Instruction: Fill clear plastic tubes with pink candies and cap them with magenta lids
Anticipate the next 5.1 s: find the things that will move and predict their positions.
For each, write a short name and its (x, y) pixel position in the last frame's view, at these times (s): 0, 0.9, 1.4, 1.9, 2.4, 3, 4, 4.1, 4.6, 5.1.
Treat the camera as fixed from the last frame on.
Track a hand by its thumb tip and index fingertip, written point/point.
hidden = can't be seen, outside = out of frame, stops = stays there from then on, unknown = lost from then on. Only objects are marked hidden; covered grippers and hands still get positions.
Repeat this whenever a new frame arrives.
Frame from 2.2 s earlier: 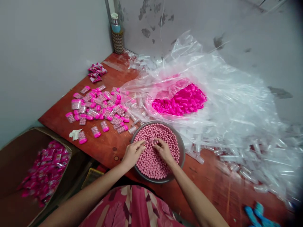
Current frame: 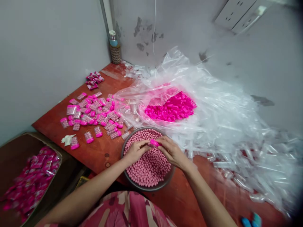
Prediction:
clear plastic tube: (150, 146) (149, 154) (152, 154) (149, 150) (128, 130) hidden hidden hidden hidden hidden
magenta lid: (154, 143) (152, 151) (155, 152) (152, 145) (130, 124) hidden hidden hidden hidden hidden
clear plastic tube: hidden hidden hidden hidden hidden (194, 164) (147, 151) (148, 152) (150, 157) (144, 143)
left hand: (151, 147)/(154, 143) (152, 154)/(155, 156) (152, 155)/(155, 155) (150, 149)/(152, 149) (129, 130)/(127, 125) (145, 144)/(145, 138) (145, 153)/(149, 149) (146, 155)/(150, 151) (147, 158)/(152, 155) (143, 144)/(144, 138)
right hand: (159, 148)/(152, 141) (157, 156)/(151, 148) (156, 157)/(150, 144) (147, 156)/(153, 140) (172, 158)/(174, 150) (195, 165)/(194, 160) (149, 156)/(149, 147) (152, 158)/(151, 146) (153, 161)/(151, 157) (171, 123)/(170, 119)

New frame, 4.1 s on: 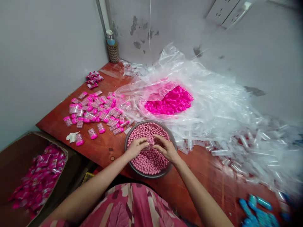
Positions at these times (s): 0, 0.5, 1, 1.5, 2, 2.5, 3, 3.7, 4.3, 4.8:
clear plastic tube: (151, 141) (151, 146) (145, 139) (148, 137) (153, 140) (152, 141) (151, 144) (152, 144) (147, 141) (132, 137)
magenta lid: hidden hidden hidden hidden (157, 141) (162, 135) (153, 141) (154, 139) (148, 135) (135, 133)
left hand: (149, 144)/(152, 140) (150, 146)/(154, 143) (145, 134)/(146, 130) (146, 126)/(150, 126) (156, 139)/(159, 136) (151, 142)/(154, 137) (153, 144)/(154, 148) (153, 142)/(155, 139) (149, 136)/(150, 135) (138, 127)/(135, 123)
right hand: (154, 146)/(153, 136) (155, 149)/(153, 146) (170, 115)/(169, 111) (169, 111)/(167, 107) (162, 141)/(157, 135) (163, 141)/(160, 135) (156, 146)/(152, 140) (155, 150)/(155, 135) (144, 146)/(151, 130) (192, 146)/(193, 145)

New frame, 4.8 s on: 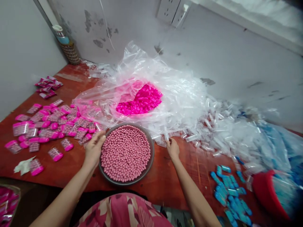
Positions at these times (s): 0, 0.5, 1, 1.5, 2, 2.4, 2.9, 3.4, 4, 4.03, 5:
clear plastic tube: (109, 145) (89, 145) stops
magenta lid: (111, 141) (95, 143) stops
clear plastic tube: hidden (163, 147) (153, 143) (123, 148) (121, 148) (123, 152) (117, 152) (124, 151) (123, 149) (124, 147) (116, 136)
left hand: (105, 136)/(104, 131) (133, 148)/(133, 143) (121, 145)/(123, 141) (107, 151)/(109, 145) (118, 155)/(122, 148) (119, 155)/(122, 154) (108, 155)/(110, 149) (122, 152)/(125, 148) (125, 150)/(127, 144) (125, 150)/(127, 144) (107, 133)/(117, 131)
right hand: (167, 140)/(169, 138) (166, 140)/(163, 134) (156, 146)/(152, 141) (125, 152)/(122, 151) (122, 154)/(122, 144) (129, 150)/(125, 150) (123, 150)/(121, 150) (128, 155)/(125, 145) (131, 149)/(125, 143) (132, 148)/(127, 141) (139, 107)/(142, 104)

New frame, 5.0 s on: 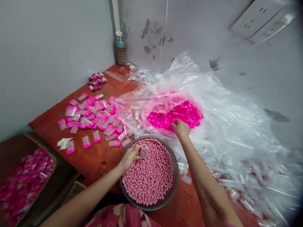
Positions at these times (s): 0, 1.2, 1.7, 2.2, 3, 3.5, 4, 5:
clear plastic tube: (144, 151) (147, 179) (146, 183) hidden hidden hidden hidden hidden
magenta lid: hidden (156, 180) (149, 182) (125, 134) hidden hidden hidden hidden
clear plastic tube: (187, 179) (187, 179) (187, 179) (182, 177) (162, 154) (143, 155) (149, 161) (141, 157)
left hand: (138, 146)/(146, 145) (149, 178)/(153, 168) (147, 182)/(153, 175) (122, 142)/(120, 130) (138, 167)/(141, 159) (134, 165)/(135, 154) (146, 174)/(151, 167) (138, 155)/(142, 152)
right hand: (173, 124)/(176, 121) (169, 185)/(166, 173) (153, 179)/(147, 171) (185, 181)/(181, 175) (165, 164)/(161, 161) (144, 163)/(143, 161) (153, 179)/(148, 171) (158, 120)/(155, 120)

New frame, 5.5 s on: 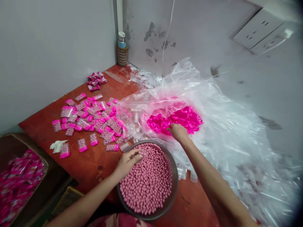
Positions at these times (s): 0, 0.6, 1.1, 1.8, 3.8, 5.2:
clear plastic tube: (142, 154) (153, 196) (154, 216) (145, 186) hidden hidden
magenta lid: (169, 129) (154, 180) (158, 198) (148, 170) hidden hidden
left hand: (142, 156)/(145, 152) (153, 187)/(157, 185) (153, 197)/(153, 201) (147, 178)/(150, 173) (151, 202)/(153, 201) (150, 185)/(152, 177)
right hand: (168, 127)/(170, 128) (158, 191)/(155, 184) (154, 207)/(148, 187) (142, 184)/(149, 165) unknown

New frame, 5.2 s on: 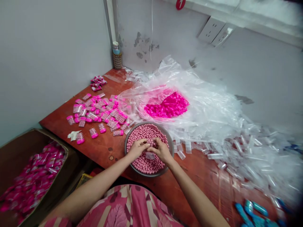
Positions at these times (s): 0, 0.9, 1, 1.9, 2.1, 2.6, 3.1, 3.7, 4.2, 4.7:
clear plastic tube: (150, 156) (150, 156) (150, 156) (150, 156) (150, 156) (150, 156) (150, 156) (150, 156) (149, 156) (149, 144)
clear plastic tube: (150, 143) (150, 135) (148, 133) (145, 129) (147, 128) (149, 141) (150, 137) (149, 140) (128, 121) hidden
magenta lid: hidden hidden hidden (155, 110) (150, 122) (152, 139) (155, 135) (152, 138) (127, 114) hidden
left hand: (150, 144)/(151, 142) (147, 135)/(149, 134) (145, 133)/(148, 132) (144, 129)/(145, 127) (145, 130)/(146, 127) (149, 139)/(153, 137) (149, 136)/(151, 132) (148, 137)/(152, 135) (129, 125)/(128, 119) (147, 149)/(149, 145)
right hand: (150, 147)/(151, 140) (157, 134)/(157, 133) (161, 122)/(161, 121) (154, 112)/(152, 110) (153, 123)/(148, 117) (154, 142)/(149, 135) (164, 136)/(159, 133) (154, 135)/(152, 135) (150, 155)/(148, 152) (151, 146)/(149, 141)

